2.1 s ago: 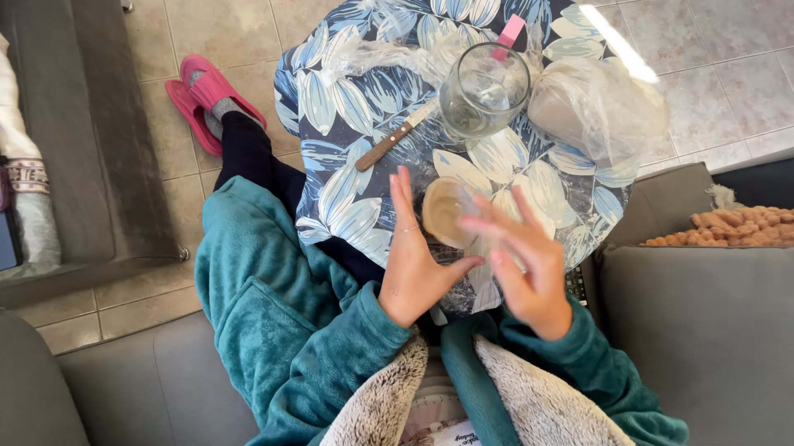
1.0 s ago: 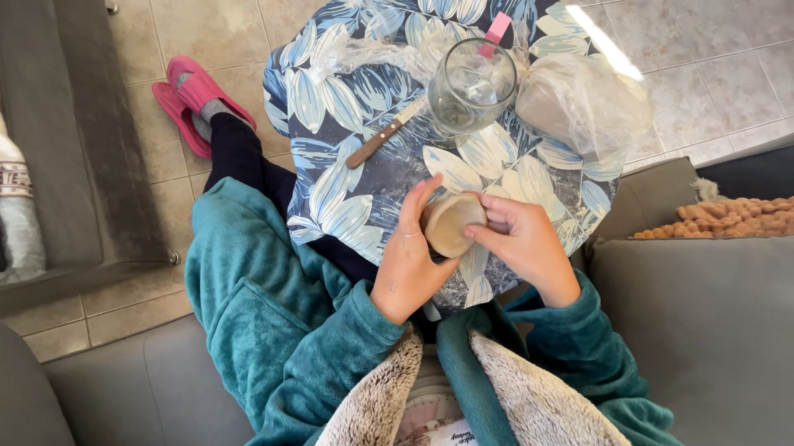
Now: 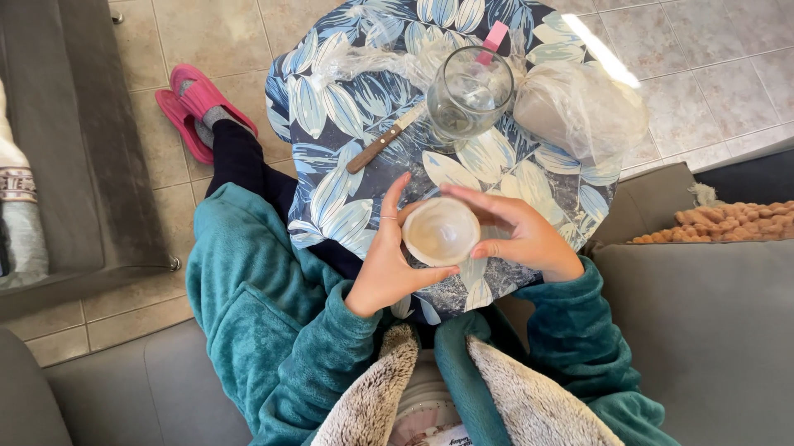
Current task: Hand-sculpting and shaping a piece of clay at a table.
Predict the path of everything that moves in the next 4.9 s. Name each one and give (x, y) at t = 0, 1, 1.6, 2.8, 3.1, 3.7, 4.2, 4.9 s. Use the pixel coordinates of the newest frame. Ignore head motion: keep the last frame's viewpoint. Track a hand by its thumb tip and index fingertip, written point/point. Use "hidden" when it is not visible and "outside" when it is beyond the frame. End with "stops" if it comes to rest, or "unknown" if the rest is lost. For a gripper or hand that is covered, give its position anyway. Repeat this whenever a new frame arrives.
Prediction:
small clay pinch bowl: (440, 232) (416, 208) (397, 220) (424, 211) stops
left hand: (454, 274)/(405, 175) (403, 227)/(377, 178) (432, 257)/(329, 199) (423, 247)/(376, 172) (428, 264)/(398, 175) (415, 252)/(420, 232) (405, 247)/(400, 199) (396, 233)/(369, 171)
right hand: (471, 256)/(451, 187) (427, 289)/(437, 218) (501, 225)/(425, 181) (428, 259)/(402, 234) (453, 260)/(447, 241) (421, 246)/(432, 240) (432, 257)/(428, 239) (419, 250)/(410, 230)

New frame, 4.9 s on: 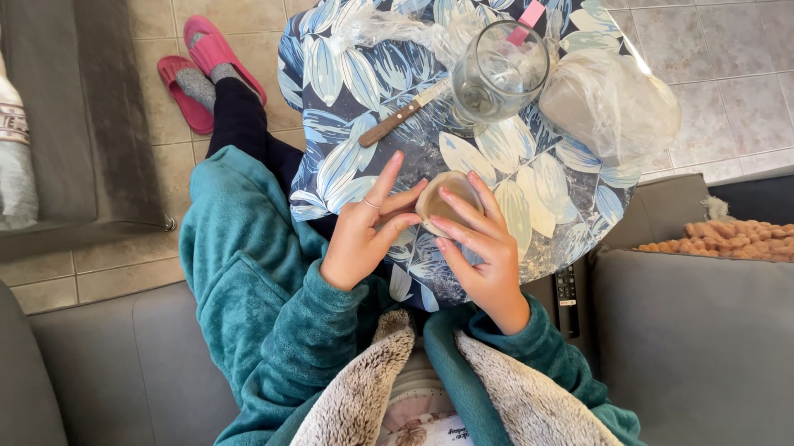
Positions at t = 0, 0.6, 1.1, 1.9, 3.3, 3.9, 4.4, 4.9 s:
small clay pinch bowl: (449, 204) (446, 205) (446, 210) (447, 205) (455, 227) (453, 228) (446, 226) (416, 233)
left hand: (416, 221)/(395, 153) (425, 217)/(394, 149) (459, 263)/(403, 172) (461, 241)/(394, 169) (465, 251)/(438, 186) (463, 253)/(440, 198) (402, 224)/(369, 155) (388, 184)/(431, 180)
right hand: (439, 241)/(432, 218) (437, 240)/(429, 216) (455, 233)/(441, 189) (526, 250)/(468, 248) (459, 218)/(465, 177) (475, 234)/(469, 178) (477, 230)/(450, 187) (444, 242)/(410, 210)

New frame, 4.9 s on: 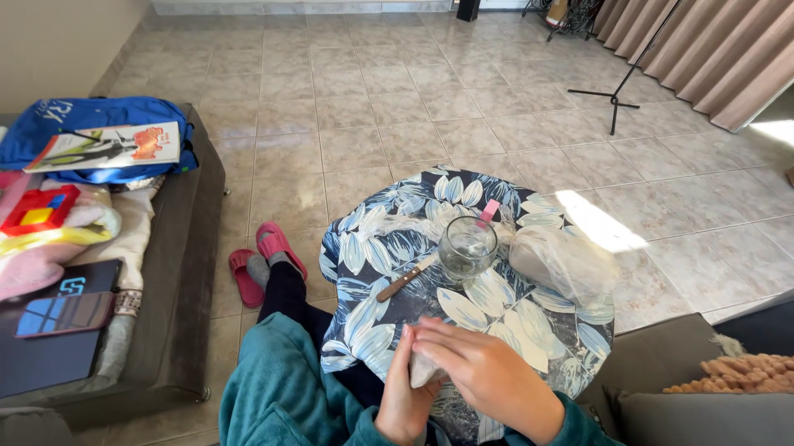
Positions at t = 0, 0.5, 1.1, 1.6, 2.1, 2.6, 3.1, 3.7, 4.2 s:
small clay pinch bowl: (427, 367) (424, 372) (444, 390) (428, 381) (422, 377) (418, 346) (424, 347) (435, 359) (423, 368)
left hand: (402, 330)/(437, 325) (401, 353)/(418, 337) (446, 394)/(407, 331) (400, 348)/(434, 334) (389, 360)/(411, 344) (383, 325)/(406, 305) (394, 332)/(419, 312) (391, 343)/(417, 322) (392, 359)/(408, 349)
right hand: (445, 368)/(415, 342) (438, 355)/(427, 330) (434, 392)/(422, 351) (441, 384)/(420, 350) (431, 362)/(418, 330) (456, 349)/(455, 295) (445, 354)/(450, 306) (487, 339)/(463, 298) (454, 419)/(429, 357)

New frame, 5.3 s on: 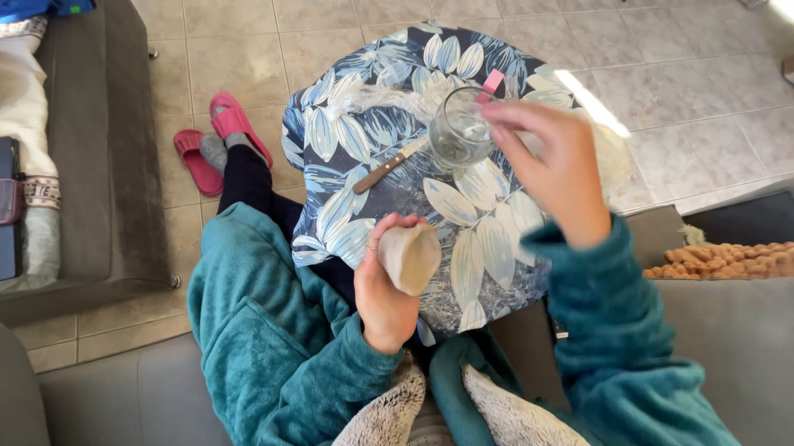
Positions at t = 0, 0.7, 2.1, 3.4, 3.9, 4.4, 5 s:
small clay pinch bowl: (409, 256) (411, 243) (419, 235) (415, 238) (421, 253) (418, 268) (427, 266)
left hand: (372, 242)/(394, 219) (373, 246)/(392, 208) (378, 230)/(412, 205) (369, 225)/(423, 210) (372, 230)/(422, 220) (393, 238)/(427, 224) (387, 241)/(413, 219)
right hand: (497, 131)/(487, 114) (461, 140)/(444, 144) (468, 125)/(472, 136) (459, 123)/(450, 129) (460, 147)/(456, 126) (415, 291)/(411, 255) (437, 254)/(427, 230)

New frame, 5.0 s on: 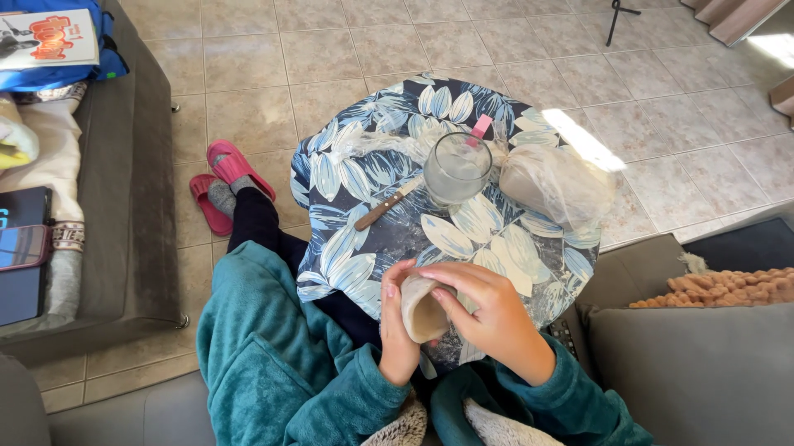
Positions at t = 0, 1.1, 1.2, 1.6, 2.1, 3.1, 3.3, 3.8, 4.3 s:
small clay pinch bowl: (426, 308) (424, 301) (422, 298) (417, 291) (421, 313) (427, 296) (429, 300) (424, 301) (414, 298)
left hand: (387, 285)/(412, 262) (404, 277)/(419, 251) (403, 278)/(417, 251) (399, 279)/(410, 252) (399, 283)/(420, 272) (400, 289)/(413, 275) (412, 290)/(424, 263) (392, 292)/(410, 268) (376, 288)/(406, 282)
right hand: (435, 296)/(424, 274) (431, 296)/(417, 278) (432, 290)/(420, 274) (434, 282)/(423, 268) (430, 307)/(415, 292) (448, 287)/(437, 270) (450, 286)/(434, 270) (434, 286)/(433, 260) (399, 376)/(381, 332)

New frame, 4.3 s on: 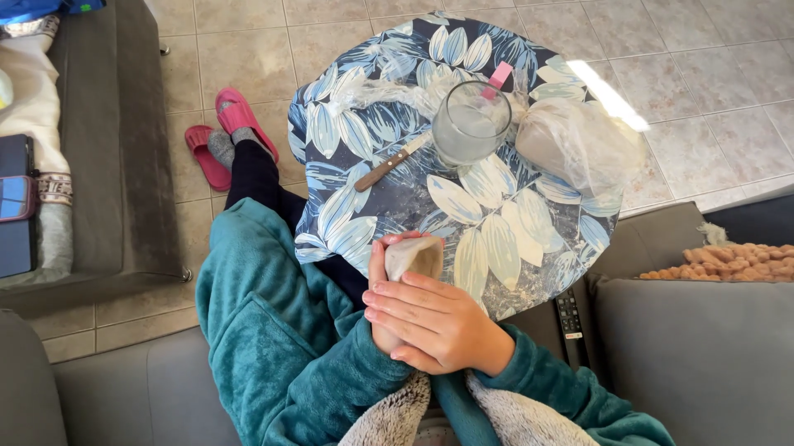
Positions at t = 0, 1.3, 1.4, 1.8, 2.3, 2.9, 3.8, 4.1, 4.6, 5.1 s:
small clay pinch bowl: (414, 261) (403, 286) (405, 289) (419, 287) (421, 264) (434, 254) (435, 251) (431, 258) (423, 275) (408, 259)
left hand: (375, 250)/(406, 245) (375, 256)/(389, 253) (376, 257)/(402, 248) (386, 255)/(414, 242) (384, 233)/(404, 233) (435, 252)/(425, 230) (408, 230)/(422, 229) (406, 234)/(419, 233) (386, 245)/(406, 251) (363, 232)/(390, 214)
right hand: (397, 342)/(379, 297) (415, 268)/(405, 253) (409, 272)/(398, 258) (427, 266)/(408, 256) (460, 274)/(452, 250) (463, 301)/(464, 223) (450, 303)/(427, 261) (481, 277)/(443, 231) (474, 275)/(431, 237) (464, 261)/(435, 213)

